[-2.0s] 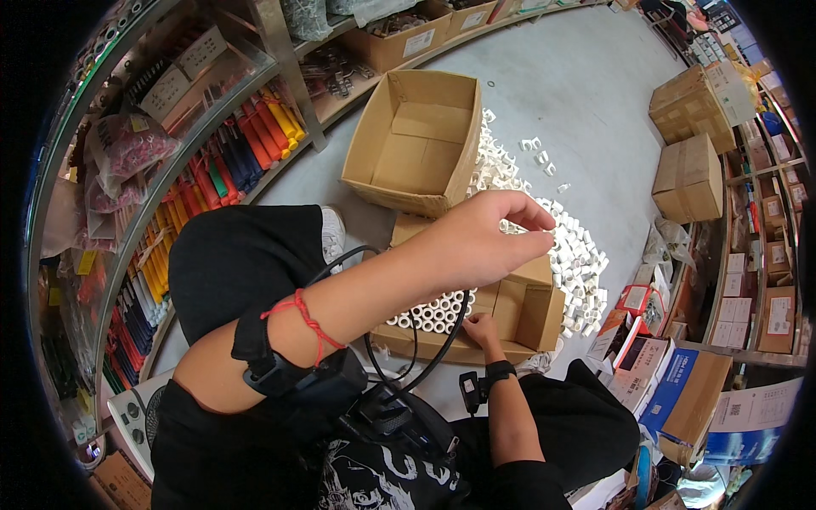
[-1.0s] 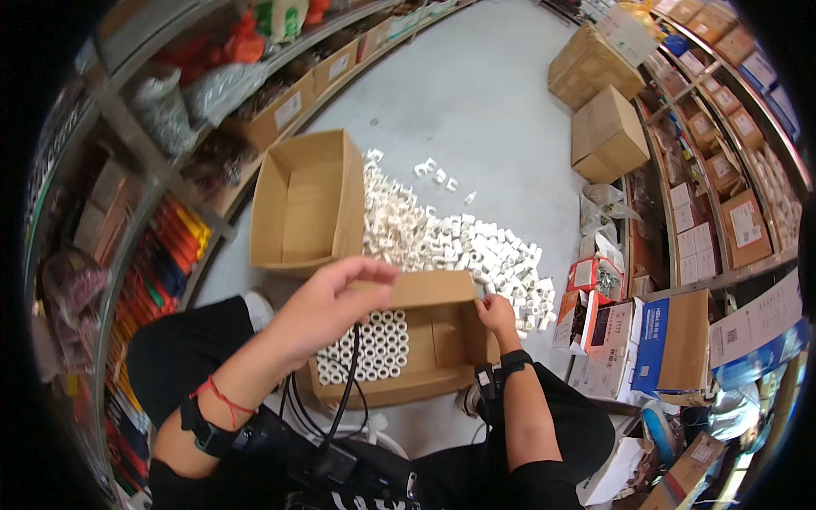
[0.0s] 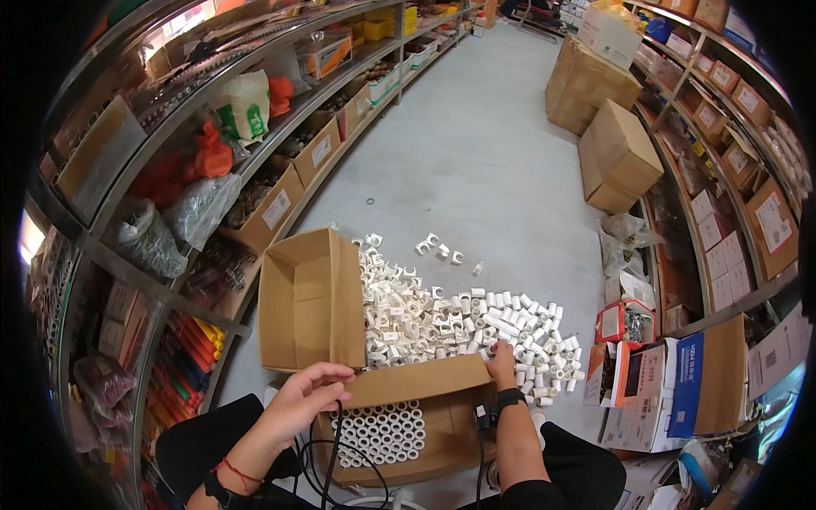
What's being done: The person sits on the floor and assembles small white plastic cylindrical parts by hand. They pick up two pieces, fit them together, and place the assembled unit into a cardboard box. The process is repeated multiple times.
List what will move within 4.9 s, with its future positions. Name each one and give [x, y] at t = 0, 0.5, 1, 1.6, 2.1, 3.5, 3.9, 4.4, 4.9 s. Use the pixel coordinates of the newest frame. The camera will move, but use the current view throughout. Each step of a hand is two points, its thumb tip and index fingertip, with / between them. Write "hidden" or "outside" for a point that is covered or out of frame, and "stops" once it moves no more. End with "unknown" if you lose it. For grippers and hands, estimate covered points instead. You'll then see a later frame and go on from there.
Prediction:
white plastic pipe fitting: hidden hidden hidden hidden [436, 334] [366, 462] [394, 450] [402, 460] [398, 460]
white plastic pipe fitting: hidden hidden hidden hidden [413, 324] [377, 433] [368, 447] [358, 442] [351, 446]
white plastic pipe fitting: hidden hidden hidden hidden [391, 346] [379, 476] [363, 479] [358, 482] [352, 485]
left hand: [341, 385]/[350, 373] [345, 373]/[353, 363] [349, 369]/[357, 359] [345, 378]/[355, 362] [334, 359]/[355, 348] [360, 425]/[400, 439] [363, 428]/[398, 425] [375, 442]/[399, 432] [375, 451]/[388, 437]
right hand: [482, 359]/[493, 348] [481, 356]/[491, 353] [485, 355]/[493, 353] [490, 350]/[507, 339] [432, 355]/[409, 314] [382, 505]/[370, 472] [409, 466]/[405, 449] [407, 474]/[411, 446] [414, 468]/[394, 450]

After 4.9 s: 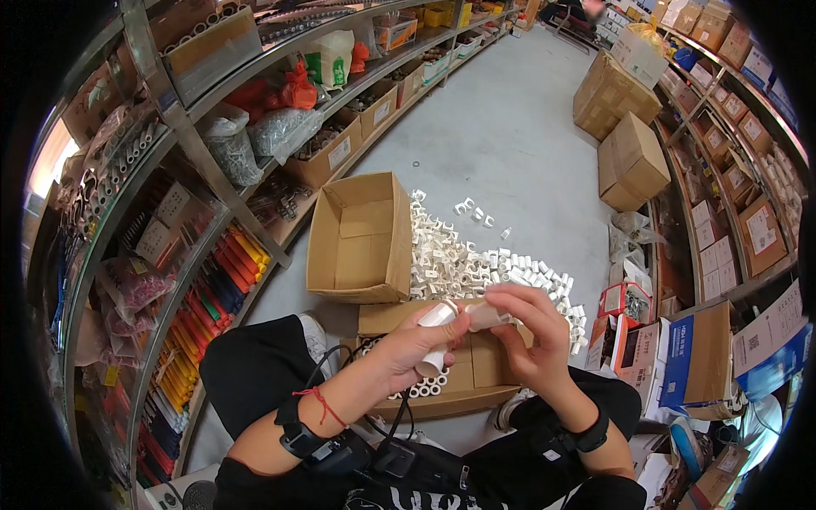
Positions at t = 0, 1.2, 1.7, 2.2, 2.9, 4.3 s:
white plastic pipe fitting: [487, 315] [462, 388] hidden hidden hidden hidden
white plastic pipe fitting: [437, 316] [421, 302] [441, 302] [438, 303] [433, 304] [426, 307]
white plastic pipe fitting: [431, 360] [418, 341] [438, 340] [435, 340] [431, 340] [424, 343]
left hand: [466, 311]/[466, 313] [417, 267]/[432, 283] [441, 264]/[455, 282] unknown
right hand: [493, 331]/[492, 296] [457, 390]/[460, 385] [447, 386]/[449, 382] [445, 387]/[450, 382] [444, 389]/[453, 383] [455, 375]/[447, 365]

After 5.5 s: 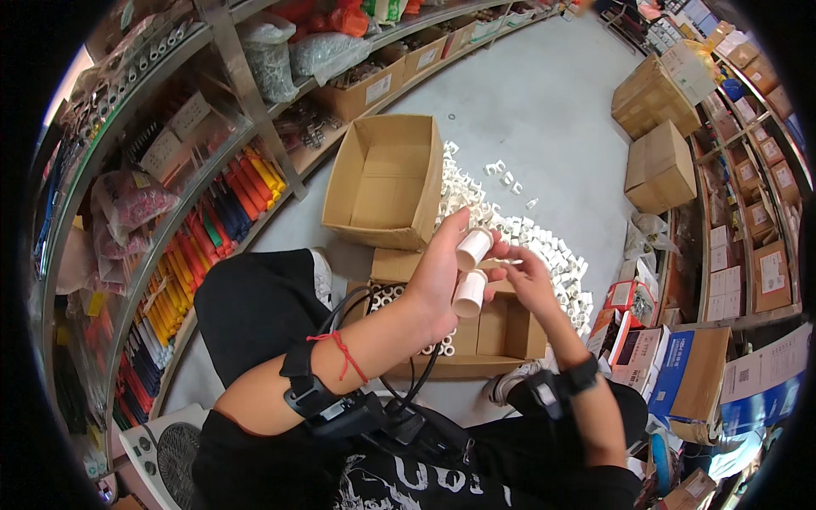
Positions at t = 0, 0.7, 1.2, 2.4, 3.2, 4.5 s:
white plastic pipe fitting: [473, 249] [504, 296] [530, 287] [503, 309] [503, 296] [498, 292]
white plastic pipe fitting: [469, 293] [474, 326] [473, 329] [438, 339] [441, 333] [441, 330]
left hand: [462, 210]/[497, 236] [500, 249]/[523, 288] [518, 265]/[520, 306] [500, 294]/[494, 321] [497, 277]/[493, 311] [490, 269]/[481, 312]
right hand: [502, 264]/[500, 251] [524, 313]/[526, 277] [550, 302]/[555, 273] [520, 295]/[508, 276] [526, 298]/[526, 271] [511, 309]/[521, 276]

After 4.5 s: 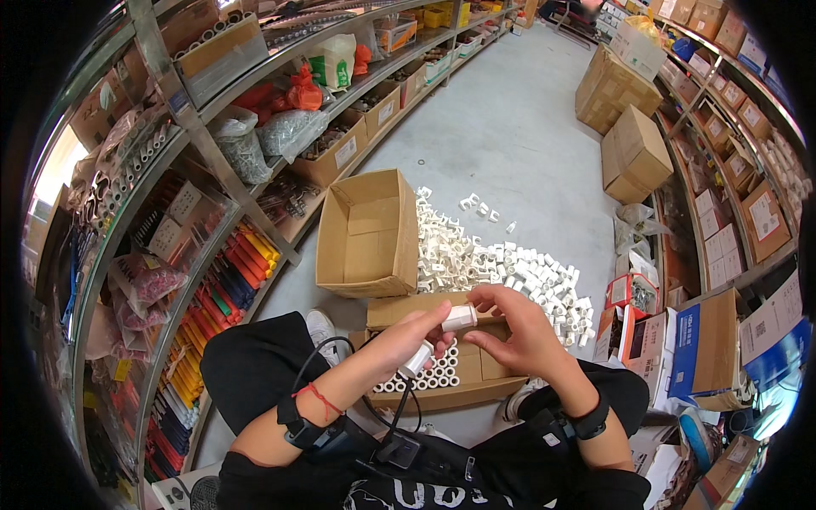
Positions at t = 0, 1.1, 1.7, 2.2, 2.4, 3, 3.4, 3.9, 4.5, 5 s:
white plastic pipe fitting: [459, 317] [460, 289] [448, 276] [457, 310] [451, 310] [438, 313] [434, 307] [433, 309] [433, 305] [436, 312]
white plastic pipe fitting: [416, 360] [430, 349] [470, 311] [490, 297] [483, 302] [472, 317] [471, 309] [470, 314] [469, 309] [473, 319]
left hand: [447, 299]/[451, 338] [442, 287]/[463, 299] [434, 273]/[457, 284] [453, 295]/[472, 309] [459, 293]/[472, 304] [463, 310]/[461, 306] [458, 302]/[457, 301] [459, 307]/[457, 303] [457, 301]/[457, 301] [461, 311]/[459, 307]
right hand: [474, 330]/[475, 300] [475, 324]/[476, 299] [490, 318]/[491, 309] [507, 303]/[510, 295] [498, 312]/[500, 292] [487, 312]/[489, 319] [484, 315]/[488, 276] [483, 324]/[481, 306] [484, 317]/[490, 296] [483, 320]/[487, 323]

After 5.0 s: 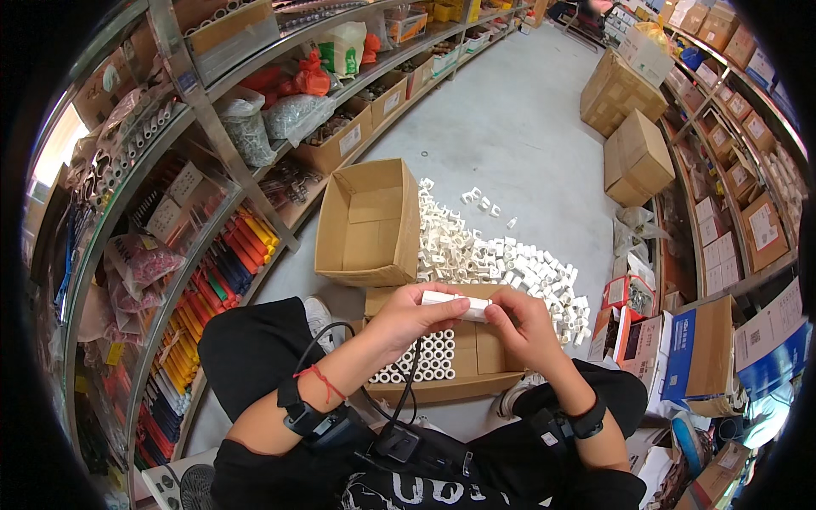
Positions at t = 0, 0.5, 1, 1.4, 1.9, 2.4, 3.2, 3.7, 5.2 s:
white plastic pipe fitting: [439, 301] [438, 297] [442, 305] [448, 304] [460, 324] [457, 326] [461, 322] [463, 321] [468, 311]
white plastic pipe fitting: [476, 310] [476, 300] [479, 320] [491, 304] [478, 298] [470, 305] [471, 297] stops
left hand: [464, 300]/[462, 298] [465, 291]/[463, 291] [470, 314]/[467, 308] [471, 296]/[472, 300] [452, 277]/[482, 298] [455, 286]/[477, 296] [459, 289]/[477, 294] [459, 297]/[477, 299] [442, 269]/[441, 263]
right hand: [485, 311]/[489, 315] [482, 315]/[494, 292] [483, 336]/[497, 315] [496, 320]/[512, 296] [488, 317]/[496, 289] [484, 321]/[483, 307] [486, 315]/[483, 302] stops

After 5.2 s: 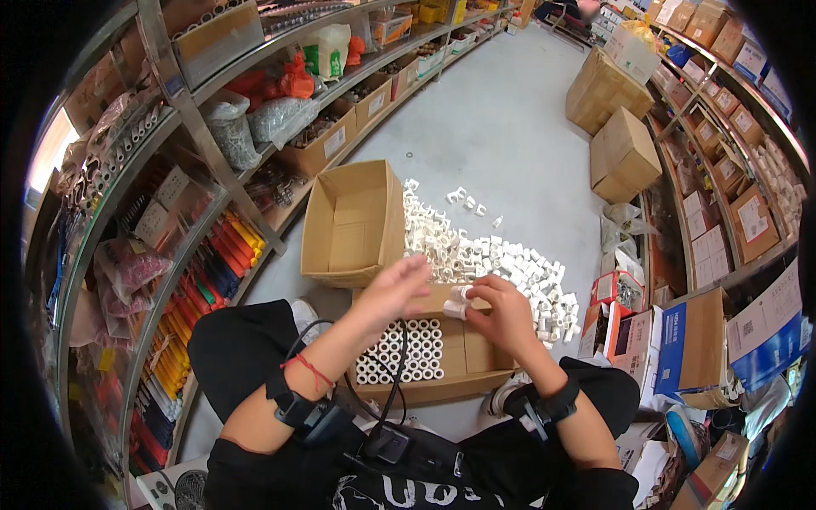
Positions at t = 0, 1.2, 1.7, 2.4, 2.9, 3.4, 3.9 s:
white plastic pipe fitting: [455, 310] [450, 341] [448, 339] hidden hidden hidden hidden
white plastic pipe fitting: [462, 295] [449, 328] [449, 329] hidden hidden hidden hidden
right hand: [471, 309]/[472, 297] [455, 340]/[453, 329] [446, 341]/[455, 329] [456, 332]/[460, 330] [535, 328]/[542, 319] [519, 312]/[528, 303] [525, 312]/[529, 311]

